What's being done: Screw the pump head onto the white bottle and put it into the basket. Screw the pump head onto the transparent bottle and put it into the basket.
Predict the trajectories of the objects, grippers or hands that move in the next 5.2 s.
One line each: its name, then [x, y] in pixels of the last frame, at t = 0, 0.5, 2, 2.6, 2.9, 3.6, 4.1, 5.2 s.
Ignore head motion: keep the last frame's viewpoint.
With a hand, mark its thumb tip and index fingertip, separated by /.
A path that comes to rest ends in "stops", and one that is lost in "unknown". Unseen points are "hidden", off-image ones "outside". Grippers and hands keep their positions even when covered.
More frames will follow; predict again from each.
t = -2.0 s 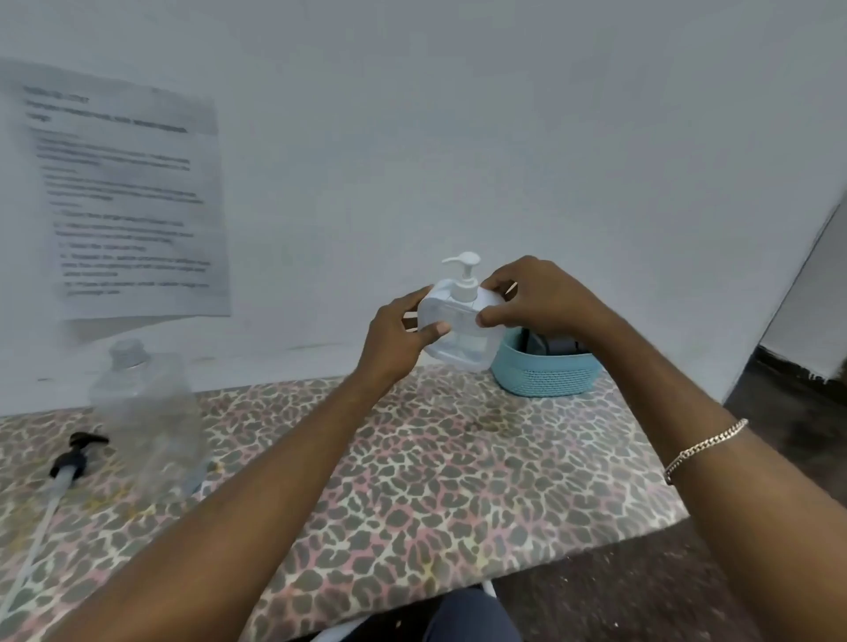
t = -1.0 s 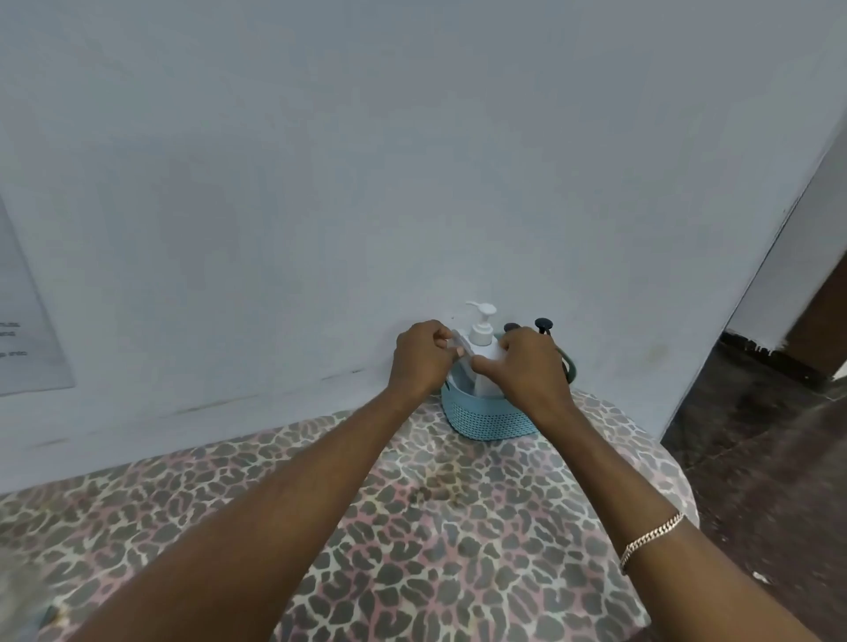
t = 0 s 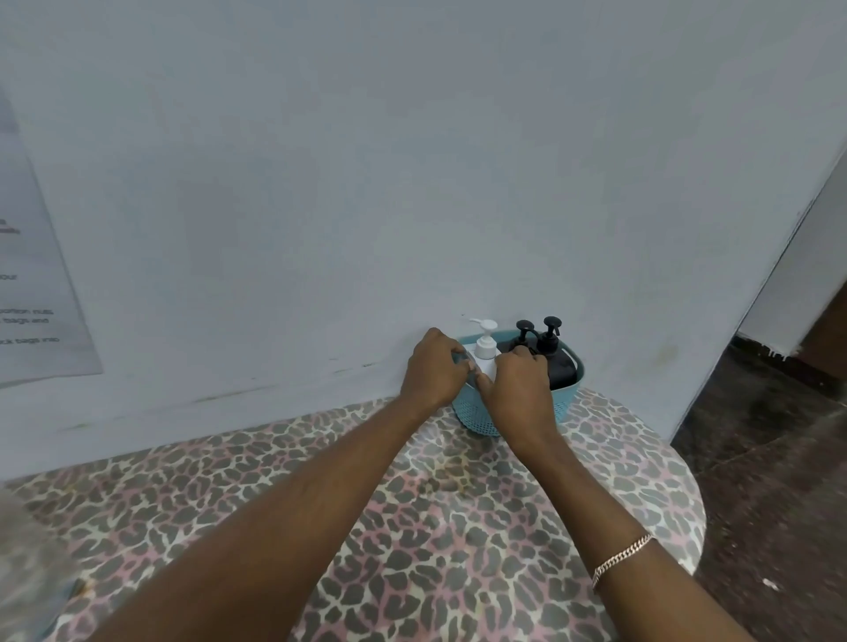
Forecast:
white pump bottle: [484, 365] [476, 383] stops
transparent bottle: [29, 567] [29, 567] [29, 567] [29, 567] [29, 567] [29, 567] [29, 567] [14, 557]
left hand: [466, 362]/[461, 354] [417, 369]/[404, 345] outside outside outside outside outside outside
right hand: [476, 368]/[495, 374] [447, 373]/[472, 346] outside outside outside outside outside outside

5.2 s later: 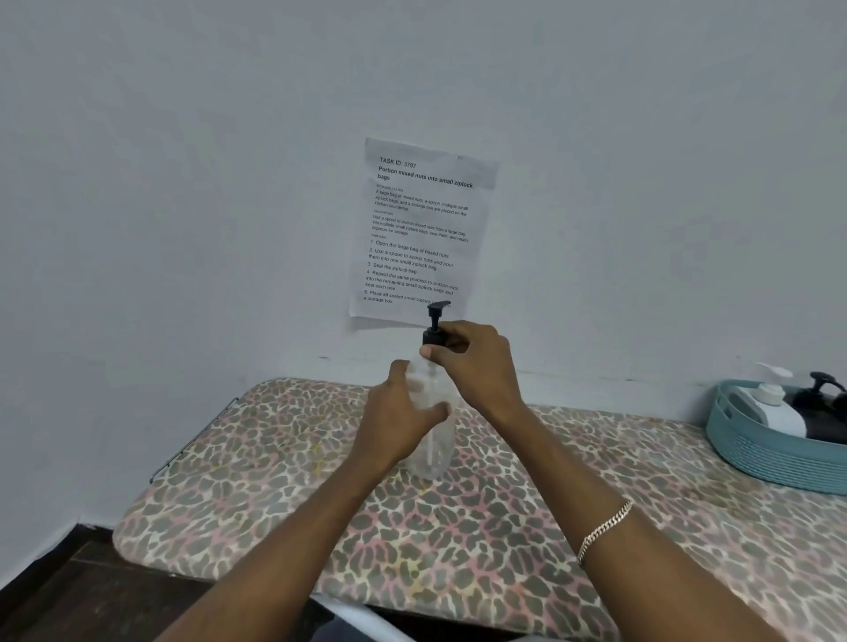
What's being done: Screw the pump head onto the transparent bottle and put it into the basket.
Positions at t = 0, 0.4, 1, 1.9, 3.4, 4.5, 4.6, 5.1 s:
black pump head with tube: [434, 335] [518, 349] [570, 373] stops
transparent bottle: [431, 417] [515, 430] [561, 445] [561, 445] [561, 445] [556, 449] stops
left hand: [450, 403]/[410, 361] [518, 424]/[501, 375] [554, 439]/[552, 397] [553, 441]/[551, 396] [554, 438]/[548, 395] [556, 439]/[547, 403] stops
right hand: [425, 349]/[428, 335] [516, 364]/[511, 339] [548, 389]/[575, 378] [565, 390]/[557, 364] [550, 383]/[557, 367] [561, 380]/[568, 358] stops

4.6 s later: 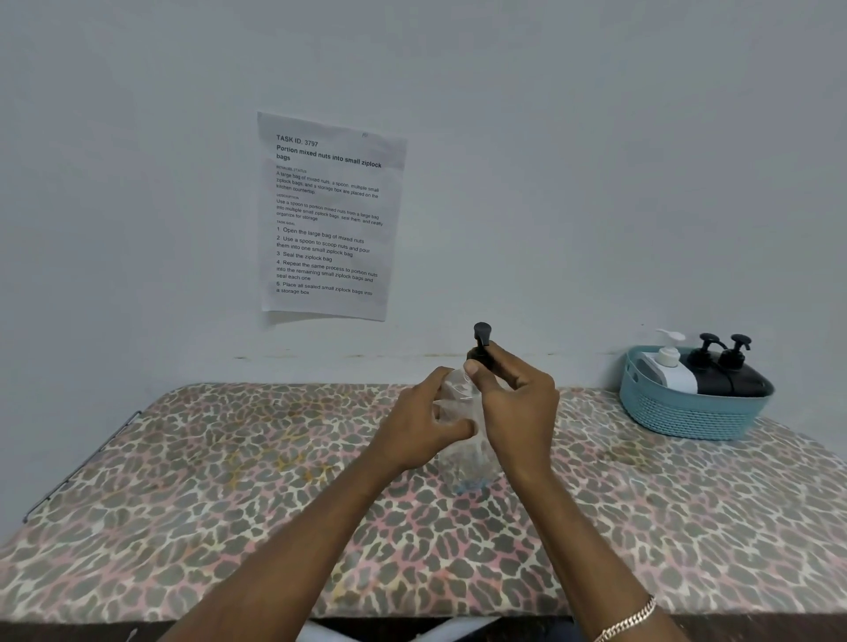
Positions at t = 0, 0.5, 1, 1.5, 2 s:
black pump head with tube: [480, 352] [482, 353] [498, 341] [600, 307] [619, 310]
transparent bottle: [467, 434] [465, 435] [488, 420] [589, 374] [609, 368]
left hand: [477, 422]/[466, 384] [480, 422]/[465, 380] [488, 411]/[475, 377] [577, 353]/[575, 321] [601, 349]/[584, 325]
right hand: [474, 361]/[479, 341] [470, 362]/[482, 341] [506, 395]/[512, 333] [599, 352]/[612, 319] [610, 350]/[635, 328]

